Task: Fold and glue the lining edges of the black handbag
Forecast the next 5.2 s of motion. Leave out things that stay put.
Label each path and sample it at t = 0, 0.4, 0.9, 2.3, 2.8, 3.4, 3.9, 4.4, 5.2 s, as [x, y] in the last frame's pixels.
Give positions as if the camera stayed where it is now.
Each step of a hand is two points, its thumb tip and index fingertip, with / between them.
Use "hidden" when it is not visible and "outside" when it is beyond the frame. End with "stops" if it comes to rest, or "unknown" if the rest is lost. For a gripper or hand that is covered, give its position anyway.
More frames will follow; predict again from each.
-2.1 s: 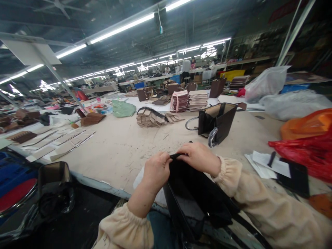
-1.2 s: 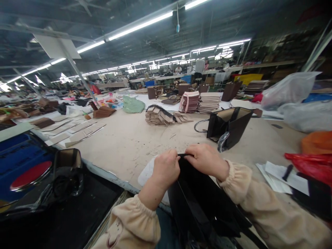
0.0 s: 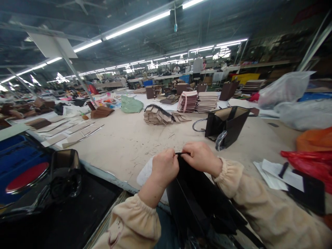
left hand: [174, 156]/[174, 159] [175, 156]/[174, 159] [173, 157]/[172, 159] [170, 159]/[171, 160] [172, 159]/[173, 159] [170, 157]/[171, 160] [169, 157]/[169, 160] [169, 158]/[171, 161] [168, 160]/[170, 156]
right hand: [183, 154]/[185, 158] [183, 159]/[182, 155] [178, 157]/[179, 156] [177, 154]/[181, 156] [177, 154]/[181, 156] [177, 155]/[181, 157] [176, 155]/[181, 157] [176, 162]/[178, 157] [173, 157]/[177, 158]

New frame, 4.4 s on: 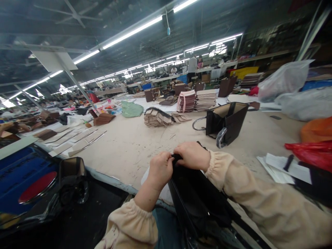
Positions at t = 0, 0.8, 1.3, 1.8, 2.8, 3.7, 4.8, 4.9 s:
black handbag: [200, 201] [197, 198] [197, 198] [197, 196] [196, 194] [196, 202] [195, 191] [194, 190]
left hand: [170, 159]/[172, 161] [169, 161]/[171, 157] [169, 159]/[169, 160] [169, 165]/[167, 158] [165, 161]/[162, 162] [166, 159]/[162, 162] [168, 159]/[169, 158] [168, 159]/[169, 158]
right hand: [177, 162]/[179, 158] [174, 158]/[179, 158] [174, 157]/[177, 158] [185, 158]/[179, 155] [183, 159]/[180, 154] [210, 247]/[194, 232] [210, 169]/[204, 165] [205, 166]/[198, 158]

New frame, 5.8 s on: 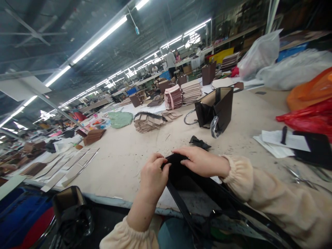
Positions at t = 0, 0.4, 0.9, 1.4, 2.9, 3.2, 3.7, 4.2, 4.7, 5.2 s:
right hand: [182, 162]/[173, 152] [181, 157]/[175, 158] [180, 156]/[175, 157] [180, 155]/[173, 157] [170, 157]/[173, 157] [171, 156]/[175, 157] [175, 156]/[172, 158] [175, 156]/[174, 158] [174, 157]/[173, 159] [172, 158]/[174, 159]

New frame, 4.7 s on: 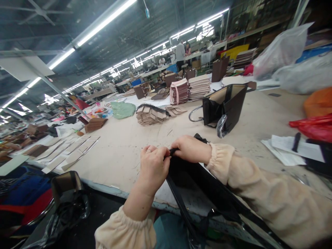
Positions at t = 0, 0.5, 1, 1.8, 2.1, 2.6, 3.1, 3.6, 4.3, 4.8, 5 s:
black handbag: [205, 195] [204, 193] [205, 194] [204, 189] stops
left hand: [168, 157]/[169, 156] [164, 155]/[168, 156] [163, 157]/[168, 158] [168, 155]/[170, 150] [168, 154]/[170, 150] [167, 151]/[170, 150] [165, 152]/[167, 149] [164, 152]/[165, 146] [168, 151]/[169, 150] [167, 151]/[170, 153] [170, 154]/[172, 150]

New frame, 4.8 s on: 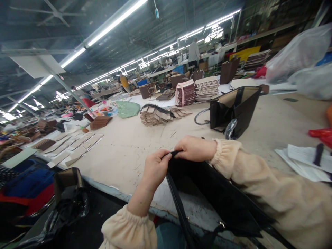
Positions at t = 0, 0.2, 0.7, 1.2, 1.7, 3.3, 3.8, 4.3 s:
black handbag: [210, 199] [210, 200] [212, 198] [208, 199] [209, 200] [183, 237] [182, 209] [183, 195]
left hand: [170, 155]/[173, 157] [173, 159]/[175, 154] [174, 154]/[176, 157] [167, 162]/[167, 155] [167, 155]/[166, 162] outside/[135, 229] [176, 183]/[167, 166] [196, 186]/[197, 181]
right hand: [176, 156]/[181, 158] [176, 156]/[180, 158] [179, 155]/[181, 157] [178, 157]/[180, 158] [178, 157]/[180, 157] [198, 179]/[194, 183] [204, 208]/[208, 209] [215, 201]/[219, 174]

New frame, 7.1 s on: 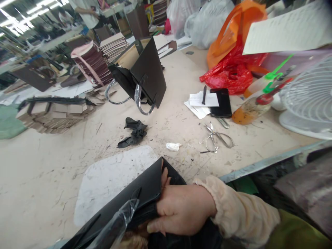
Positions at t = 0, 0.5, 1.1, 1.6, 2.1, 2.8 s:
black handbag: hidden [146, 213] [174, 210] [165, 225] [163, 216] [162, 214]

